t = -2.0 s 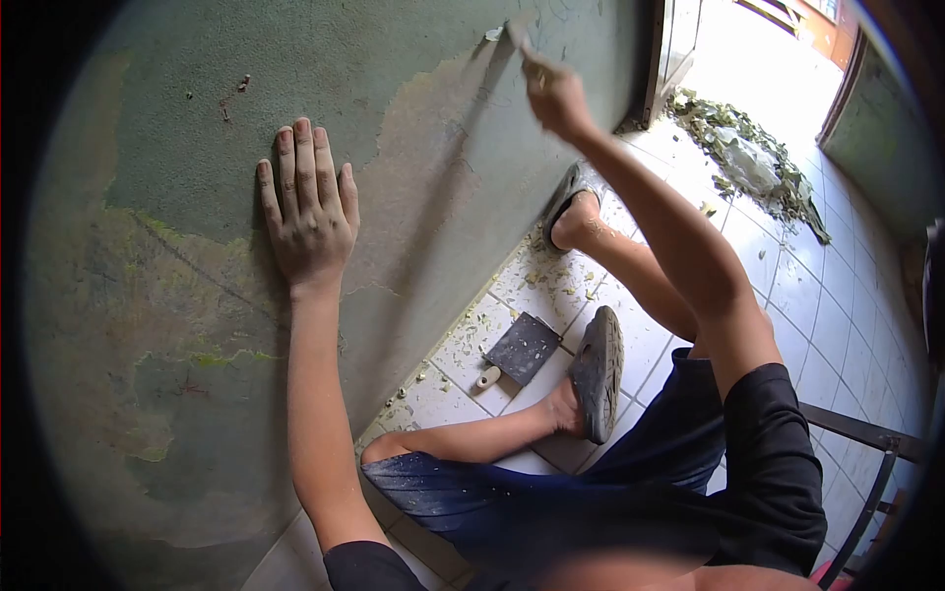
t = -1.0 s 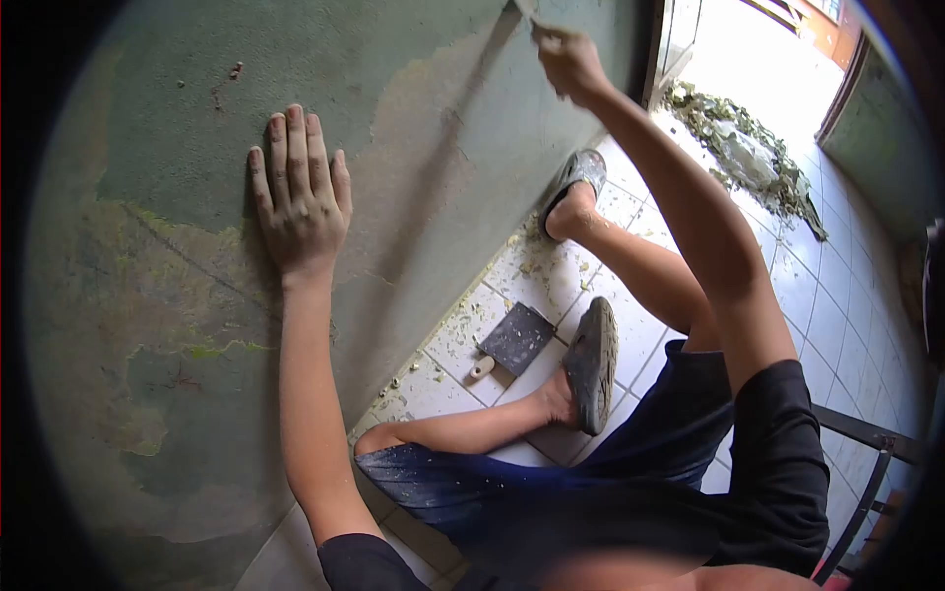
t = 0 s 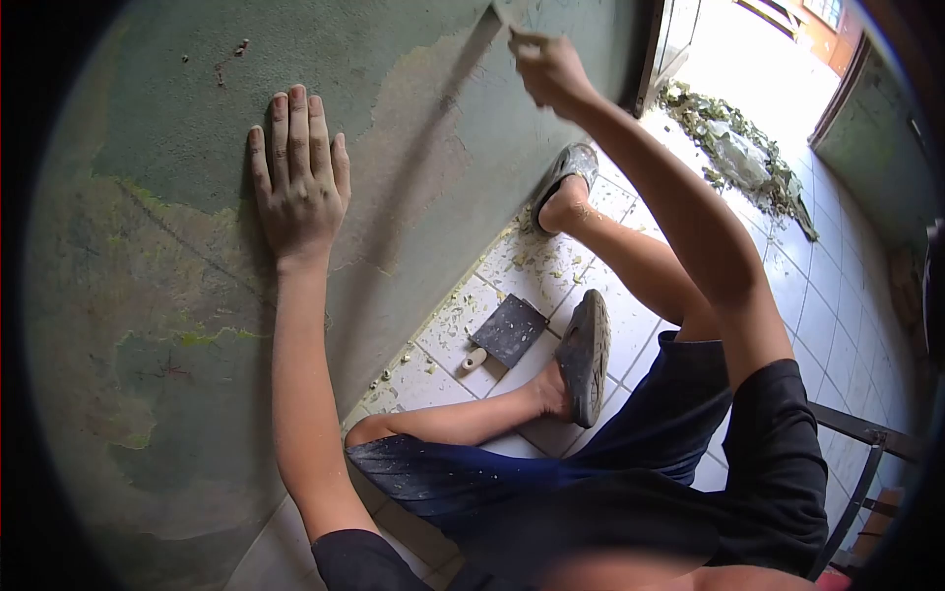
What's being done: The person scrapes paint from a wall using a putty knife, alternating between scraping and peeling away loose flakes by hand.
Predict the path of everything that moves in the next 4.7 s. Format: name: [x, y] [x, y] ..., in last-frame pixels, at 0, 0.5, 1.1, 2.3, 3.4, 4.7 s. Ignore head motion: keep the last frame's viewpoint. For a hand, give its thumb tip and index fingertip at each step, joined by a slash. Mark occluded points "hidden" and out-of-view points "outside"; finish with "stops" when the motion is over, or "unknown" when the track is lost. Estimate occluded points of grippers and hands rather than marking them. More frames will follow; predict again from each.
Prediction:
narrow putty knife with yellow handle: [511, 27] [530, 85] [509, 20] [531, 8] [510, 58] [511, 40]
right hand: [512, 50]/[509, 35] [522, 102]/[532, 95] [515, 10]/[526, 3] [554, 9]/[555, 16] [549, 45]/[545, 40] [532, 32]/[540, 38]

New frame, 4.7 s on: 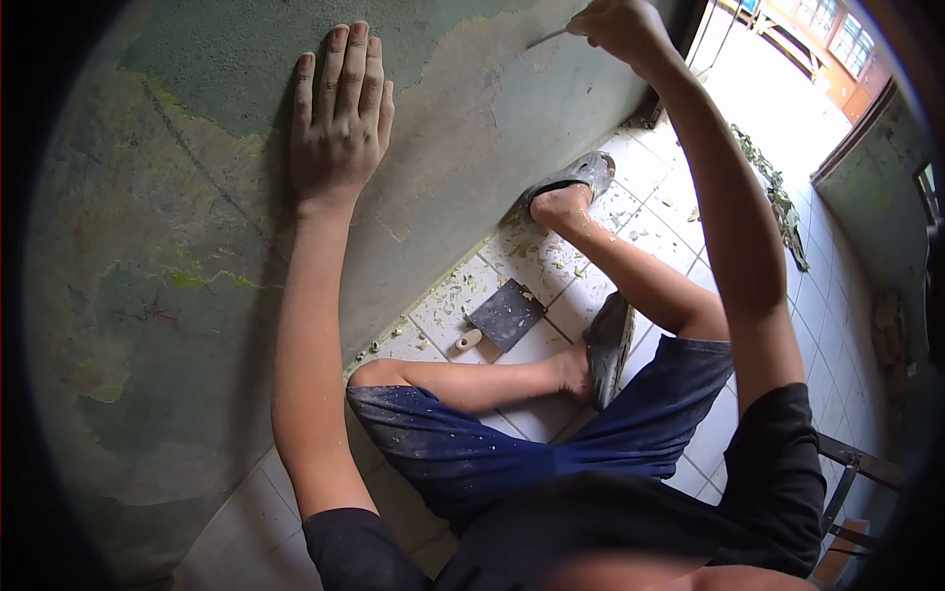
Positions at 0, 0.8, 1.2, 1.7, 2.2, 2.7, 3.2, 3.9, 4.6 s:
narrow putty knife with yellow handle: [563, 31] [534, 64] [523, 50] [509, 63] [508, 129] [481, 259] [461, 209] [435, 183] [436, 185]
right hand: [585, 28]/[590, 35] [564, 55]/[569, 59] [549, 39]/[553, 39] [519, 52]/[530, 50] [520, 143]/[520, 143] [487, 276]/[491, 260] [471, 229]/[476, 218] [448, 186]/[457, 181] [444, 186]/[453, 182]

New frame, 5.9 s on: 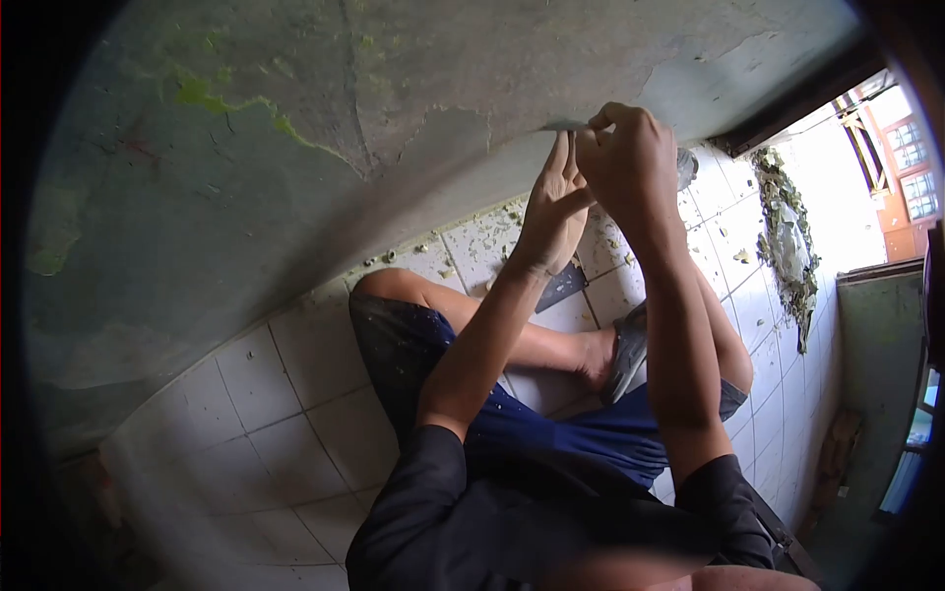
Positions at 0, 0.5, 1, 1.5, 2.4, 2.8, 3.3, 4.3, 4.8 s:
narrow putty knife with yellow handle: [580, 127] [578, 133] [577, 137] [563, 141] [553, 167] [582, 200] [668, 211] [571, 208] [576, 187]
left hand: [605, 188]/[586, 125] [598, 191]/[577, 128] [602, 208]/[570, 133] [589, 205]/[569, 141] [525, 175]/[550, 163] [569, 179]/[567, 185] [664, 177]/[660, 184] [572, 209]/[587, 210] [576, 197]/[578, 223]
right hand: [594, 138]/[601, 133] [584, 140]/[594, 139] [589, 147]/[593, 145] [574, 153]/[579, 158] [558, 187]/[569, 188] [594, 228]/[588, 227] [678, 237]/[653, 255] [553, 258]/[583, 250] [571, 252]/[573, 245]

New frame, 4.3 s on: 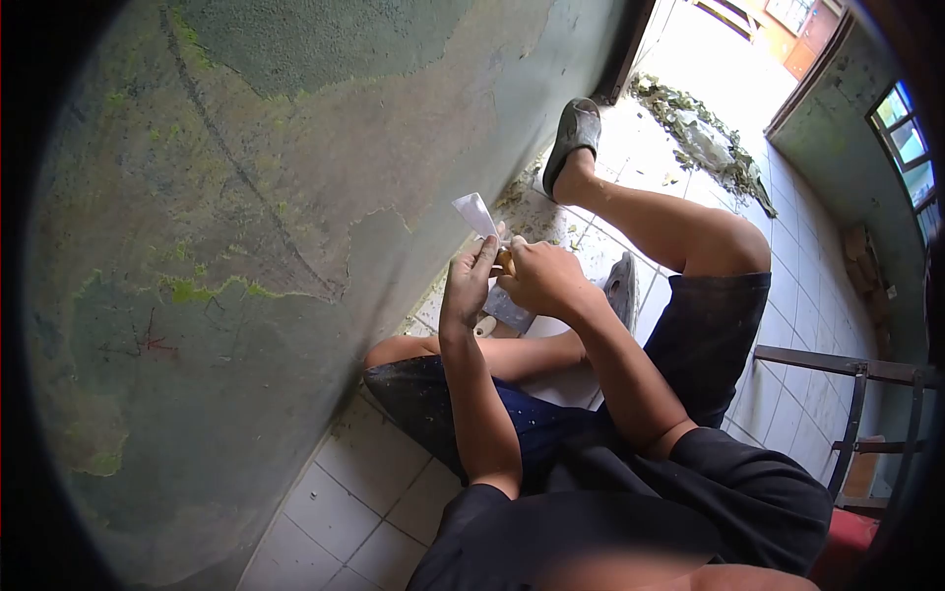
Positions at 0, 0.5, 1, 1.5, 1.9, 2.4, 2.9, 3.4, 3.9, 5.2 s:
narrow putty knife with yellow handle: [492, 238] [487, 220] [509, 228] [512, 175] [491, 160] [494, 156] [499, 151] [503, 150] stops
left hand: [492, 238]/[507, 231] [490, 227]/[505, 245] [506, 239]/[514, 231] [523, 195]/[507, 200] [504, 184]/[496, 185] [508, 171]/[501, 171] [516, 165]/[507, 167] [514, 170]/[507, 169] [519, 171]/[512, 171] [535, 168]/[515, 171]
right hand: [500, 282]/[520, 263] [511, 270]/[510, 264] [513, 268]/[512, 236] [502, 178]/[509, 155] [490, 158]/[482, 148] [491, 154]/[487, 153] [493, 151]/[488, 150] [496, 146]/[495, 139] [500, 147]/[498, 137] [506, 149]/[505, 130]

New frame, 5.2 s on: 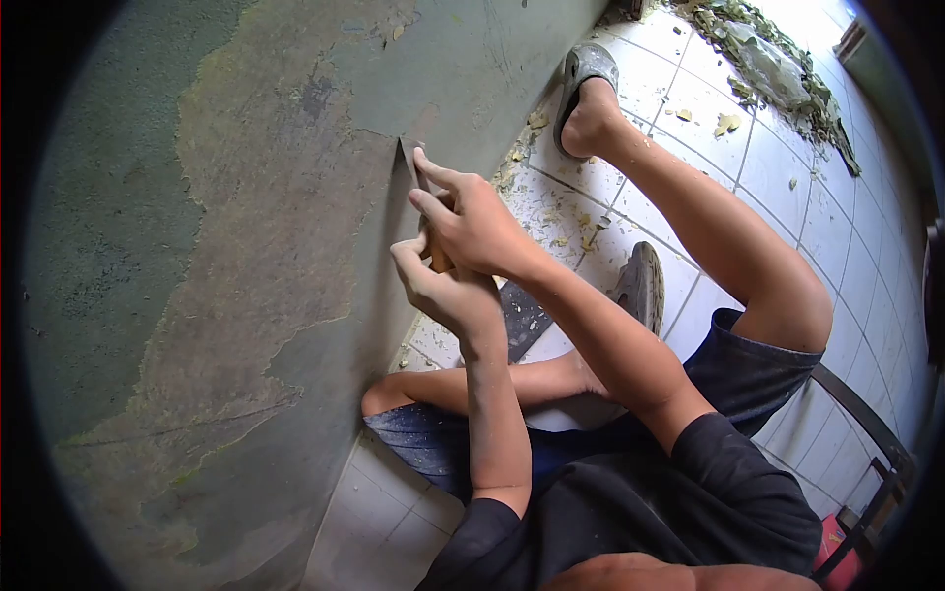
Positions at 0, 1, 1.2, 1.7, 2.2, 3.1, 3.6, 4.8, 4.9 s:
narrow putty knife with yellow handle: [421, 188] [422, 199] [419, 167] [413, 168] [399, 174] [379, 220] [375, 208] [415, 130] [407, 168]
left hand: [466, 214]/[436, 228] [475, 228]/[443, 249] [469, 204]/[438, 226] [466, 205]/[435, 226] [457, 214]/[423, 235] [438, 242]/[412, 258] [437, 229]/[401, 252] [469, 179]/[436, 193] [472, 203]/[439, 224]
right hand: [419, 192]/[424, 146] [421, 214]/[418, 169] [419, 186]/[418, 140] [413, 188]/[408, 143] [402, 196]/[395, 149] [379, 230]/[361, 172] [375, 220]/[367, 170] [413, 150]/[412, 104] [408, 184]/[398, 132]

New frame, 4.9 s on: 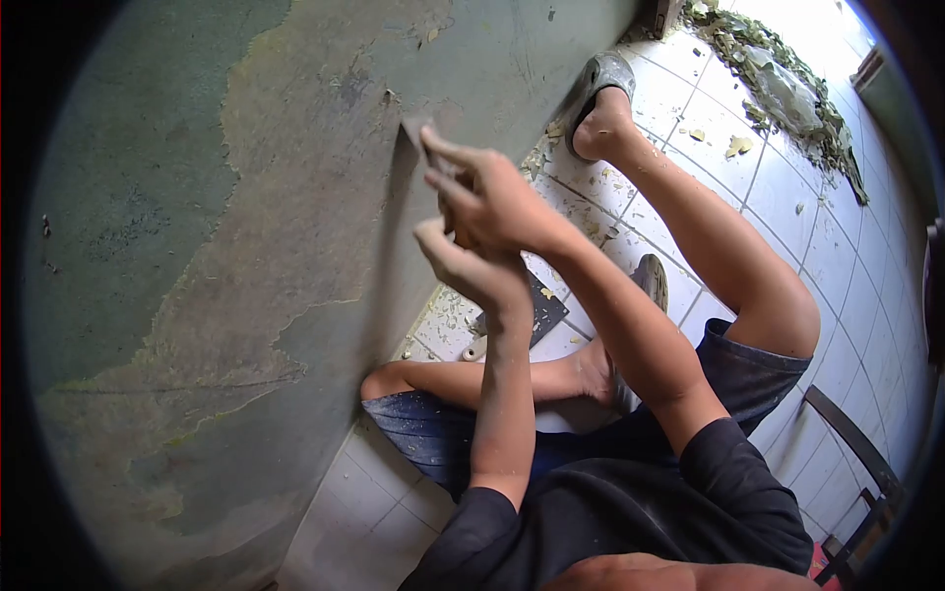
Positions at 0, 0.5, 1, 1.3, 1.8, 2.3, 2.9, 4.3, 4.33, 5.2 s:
narrow putty knife with yellow handle: [431, 161] [440, 173] [446, 178] [477, 119] [490, 119] [483, 122] [456, 153] [478, 76] [474, 88] [431, 192]
left hand: [488, 199]/[456, 216] [495, 199]/[463, 215] [491, 209]/[465, 218] [505, 165]/[481, 164] [509, 162]/[490, 158] [509, 164]/[494, 164] [499, 181]/[477, 190] [519, 122]/[491, 129] [518, 132]/[489, 141] [348, 261]/[311, 249]
right hand: [430, 176]/[425, 128] [438, 182]/[433, 131] [444, 187]/[441, 142] [472, 131]/[477, 91] [482, 126]/[487, 94] [479, 130]/[483, 106] [457, 155]/[458, 117] [473, 92]/[477, 59] [470, 106]/[473, 68] [439, 219]/[434, 170]

